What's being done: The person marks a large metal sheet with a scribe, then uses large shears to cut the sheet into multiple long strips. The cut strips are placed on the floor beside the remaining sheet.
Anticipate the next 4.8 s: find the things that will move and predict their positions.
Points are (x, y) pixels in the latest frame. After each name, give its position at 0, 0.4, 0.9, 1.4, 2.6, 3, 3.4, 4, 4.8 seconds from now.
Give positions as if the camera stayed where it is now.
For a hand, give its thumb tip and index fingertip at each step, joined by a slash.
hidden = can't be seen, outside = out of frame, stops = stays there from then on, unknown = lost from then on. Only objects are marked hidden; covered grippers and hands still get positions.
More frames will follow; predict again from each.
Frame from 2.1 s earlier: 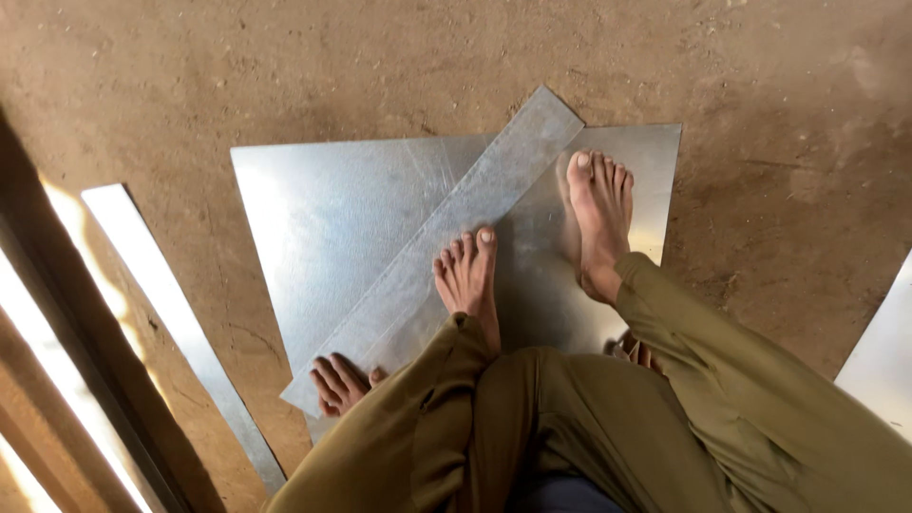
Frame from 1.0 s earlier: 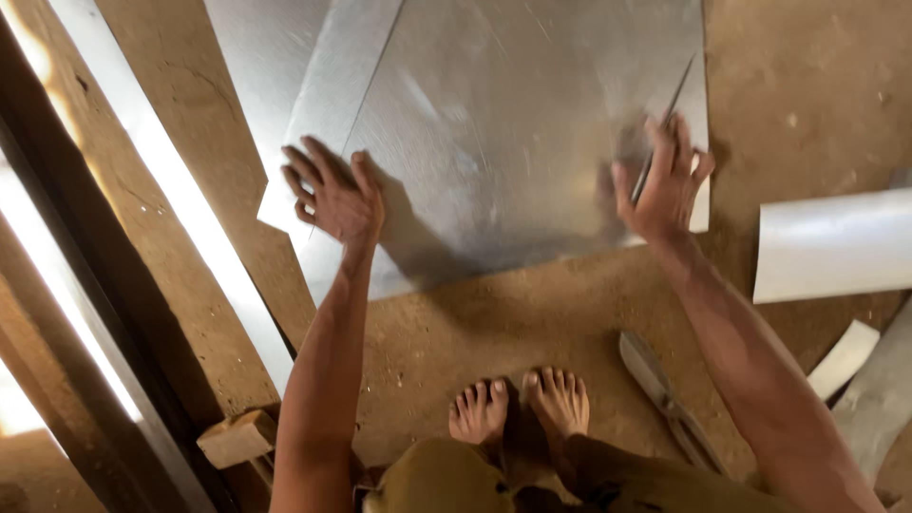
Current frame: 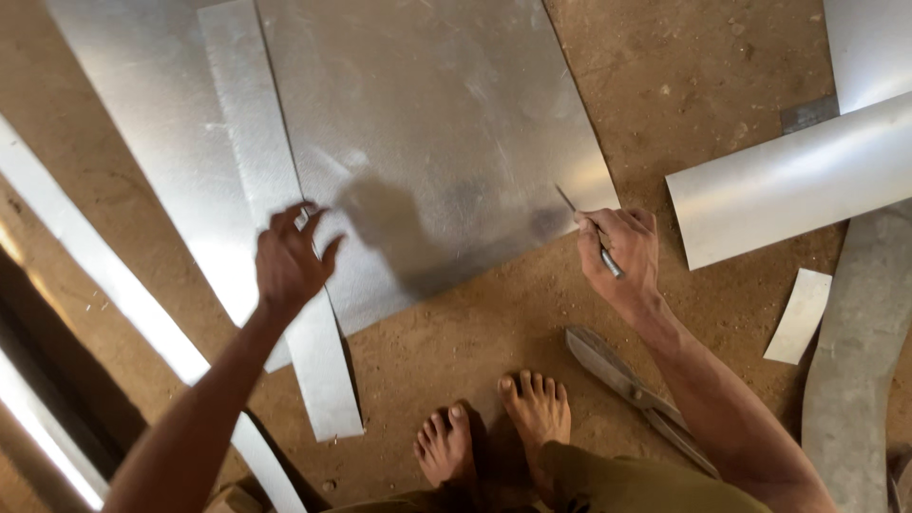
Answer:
large metal sheet: (370, 121) (370, 121) (370, 121) (370, 121) (370, 121) (370, 121) (370, 121) (349, 86) (449, 116)
metal template strip: (278, 221) (278, 221) (278, 221) (278, 221) (278, 221) (278, 221) (278, 221) (250, 262) (214, 318)
metal scribe: (590, 232) (581, 198) (536, 112) (510, 17) (567, 106) (624, 276) (659, 357) (666, 333) (666, 333)
left hand: (342, 238)/(324, 212) (383, 66)/(352, 59) (390, 82)/(356, 74) (402, 117)/(367, 106) (404, 107)/(366, 95) (388, 61)/(350, 52) (381, 110)/(354, 79) (336, 354)/(286, 345) (371, 278)/(386, 281)
right hand: (583, 223)/(580, 221) (572, 184)/(567, 182) (530, 90)/(526, 90) outside (560, 84)/(555, 76) (606, 282)/(617, 267) (656, 303)/(655, 281) (546, 109)/(569, 112) (646, 268)/(646, 295)

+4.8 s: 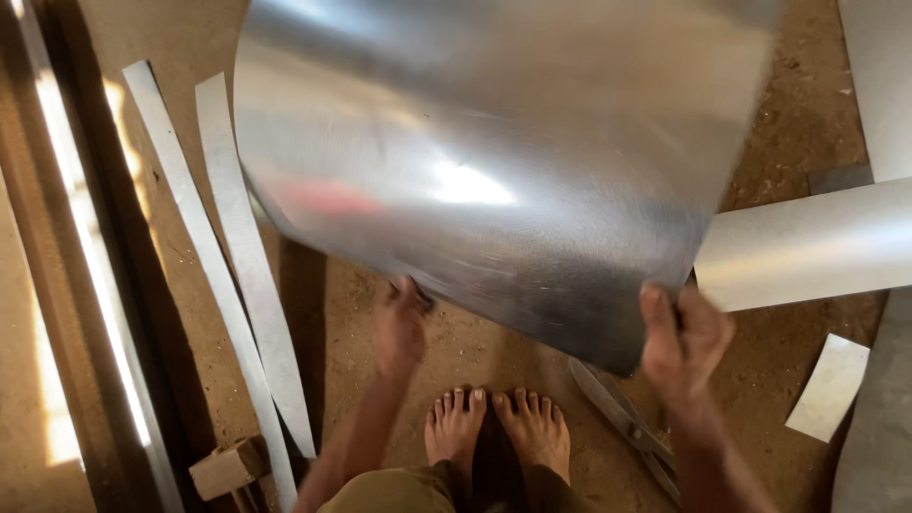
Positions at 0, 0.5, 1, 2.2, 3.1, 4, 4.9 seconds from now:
large metal sheet: (492, 150) (646, 146) (641, 167) (618, 191) (616, 237) (595, 243) (601, 252)
large shears: (634, 435) (634, 435) (646, 436) (589, 436) (575, 411) (568, 410) (567, 403)
left hand: (403, 275)/(415, 281) (453, 295)/(453, 285) (460, 295)/(459, 305) (498, 296)/(493, 297) (511, 330)/(507, 317) (511, 326)/(510, 331) (503, 324)/(498, 334)
right hand: (641, 291)/(641, 318) (541, 314)/(532, 325) (534, 421)/(529, 399) (525, 435)/(517, 407) (513, 419)/(535, 418) (516, 431)/(520, 420) (525, 445)/(522, 430)

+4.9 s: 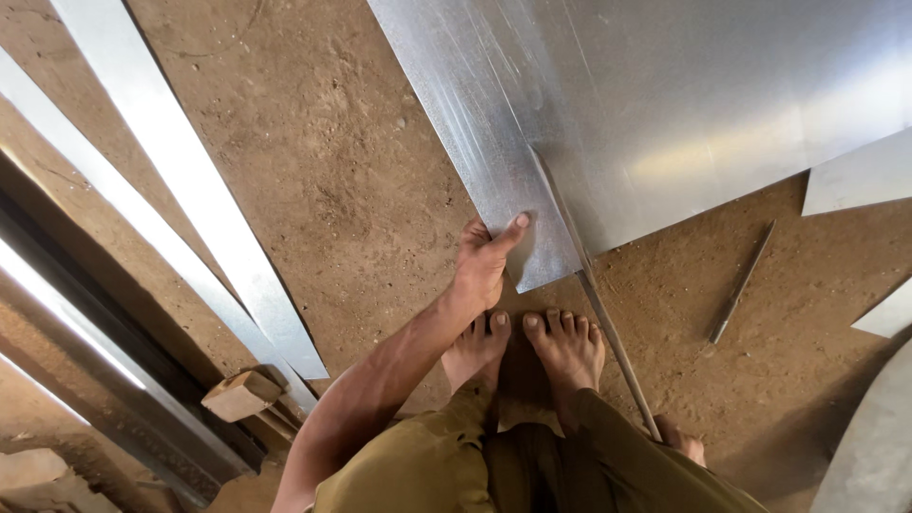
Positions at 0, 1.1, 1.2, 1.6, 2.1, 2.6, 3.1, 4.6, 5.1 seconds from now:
large metal sheet: (648, 93) (666, 80) (674, 67) (654, 49) (663, 38) outside (658, 3) hidden hidden
large shears: (589, 282) (575, 223) (573, 224) (570, 218) (559, 180) (520, 128) (496, 92) hidden hidden
cut metal strip: hidden hidden hidden hidden hidden (440, 146) (442, 153) (301, 91) (260, 161)
left hand: (524, 219)/(517, 230) (520, 238)/(506, 263) (526, 243)/(519, 260) (527, 247)/(493, 281) (535, 260)/(536, 264) (540, 277)/(540, 279) (539, 283)/(516, 291) (393, 197)/(397, 200) (442, 212)/(428, 179)
right hand: (547, 335)/(543, 320) (644, 388)/(643, 367) (637, 379)/(640, 361) (626, 366)/(631, 341) (625, 346)/(631, 332) (603, 307)/(608, 267) (581, 274)/(589, 235) unknown

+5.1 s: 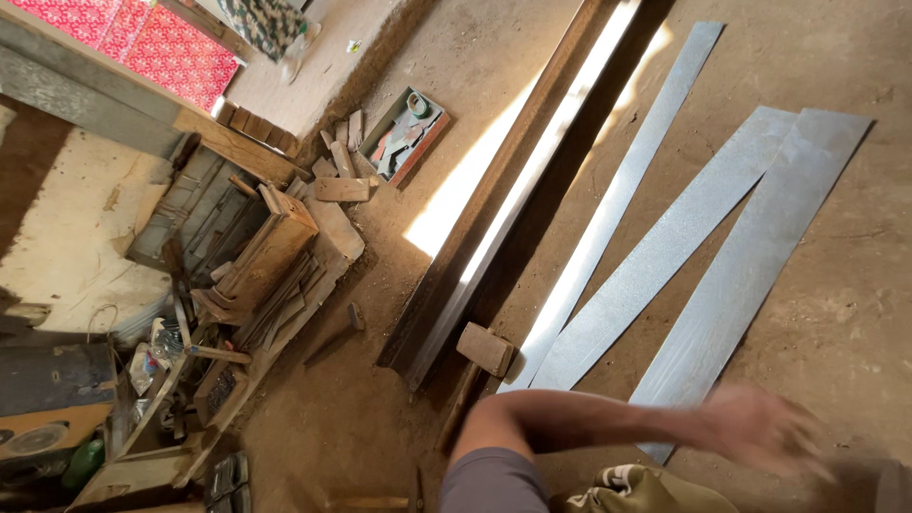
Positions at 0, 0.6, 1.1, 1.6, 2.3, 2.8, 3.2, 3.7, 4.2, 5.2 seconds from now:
large shears: hidden (875, 512) outside outside outside outside outside outside outside outside
left hand: (830, 462)/(821, 430) outside (888, 483)/(854, 479) outside outside outside outside outside outside outside

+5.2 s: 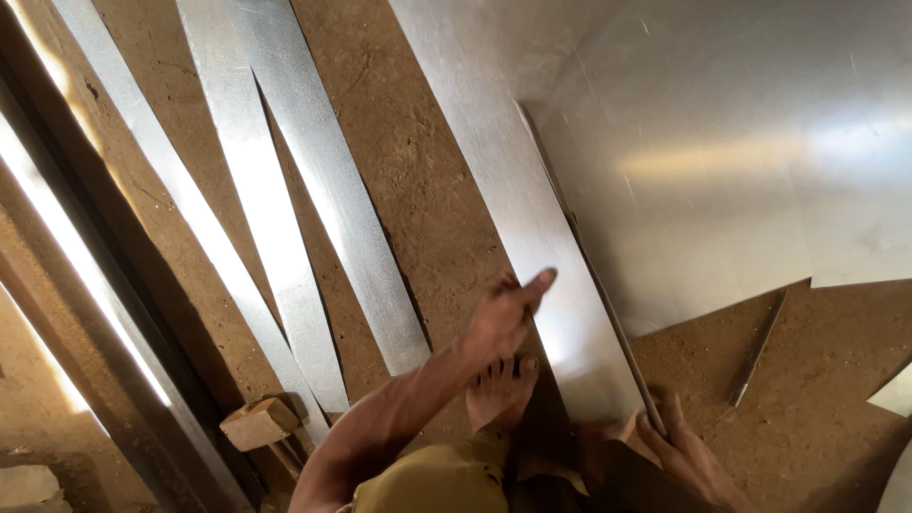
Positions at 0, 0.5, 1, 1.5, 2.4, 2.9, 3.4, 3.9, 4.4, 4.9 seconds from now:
large metal sheet: (698, 143) (696, 126) (697, 123) (698, 127) (773, 156) (773, 156) (762, 179) (795, 208) (709, 182) (710, 209)
large shears: (581, 249) (569, 231) (544, 176) (524, 126) (503, 73) (559, 293) (559, 315) (635, 407) (622, 364) (617, 348)
cut metal strip: (520, 214) (514, 193) (515, 206) (512, 204) (508, 190) (319, 160) (316, 191) stops
left hand: (550, 281)/(527, 302) (553, 284)/(527, 305) (553, 302)/(525, 327) (550, 304)/(516, 335) (540, 296)/(542, 302) (361, 290)/(343, 289) (637, 310)/(586, 279) (583, 244)/(567, 265) (561, 262)/(547, 258) (566, 278)/(565, 274)
right hand: (637, 421)/(645, 388) (635, 400)/(641, 393) (598, 357)/(609, 322) (589, 299)/(594, 270) (564, 218)/(569, 222) (631, 447)/(653, 432) (641, 468)/(652, 457) (649, 449)/(652, 424) (575, 373)/(584, 357) (574, 369)/(580, 353)

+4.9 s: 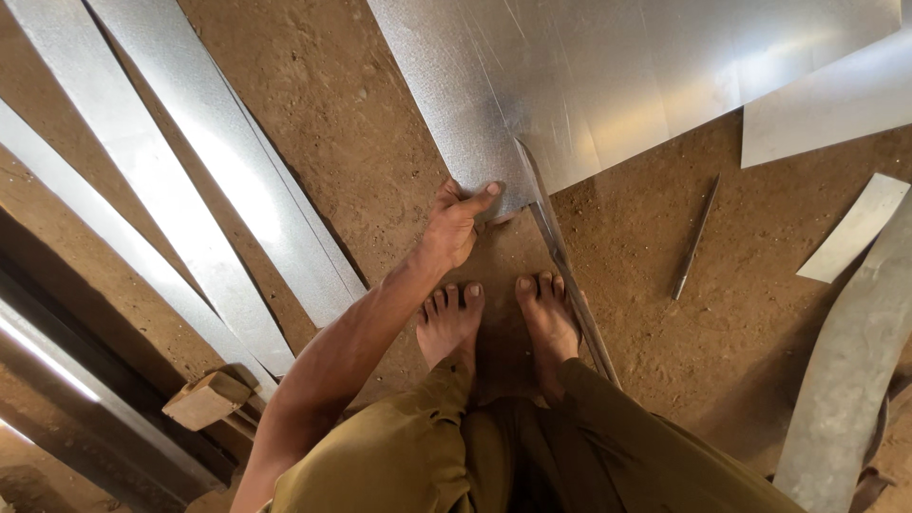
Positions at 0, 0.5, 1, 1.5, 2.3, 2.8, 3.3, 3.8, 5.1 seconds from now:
large metal sheet: (613, 64) (612, 56) (611, 53) (610, 64) (602, 66) (607, 40) (610, 10) outside outside
large shears: (561, 259) (558, 258) (555, 258) (551, 247) (547, 227) (532, 195) (515, 141) (519, 149) (444, 1)
cut metal strip: hidden hidden hidden hidden hidden hidden (455, 136) (453, 118) (436, 84)
left hand: (496, 189)/(495, 186) (491, 180)/(480, 182) (494, 178)/(482, 181) (503, 220)/(487, 227) (482, 175)/(478, 185) (497, 210)/(476, 236) (509, 224)/(469, 262) (507, 219)/(492, 234) (512, 219)/(515, 225)
right hand: (521, 286)/(528, 271) (526, 285)/(535, 275) (528, 308)/(532, 286) (603, 381)/(604, 372) (527, 309)/(525, 278) (595, 342)/(598, 326) (596, 322)/(601, 275) (592, 308)/(593, 293) (537, 183)/(544, 186)

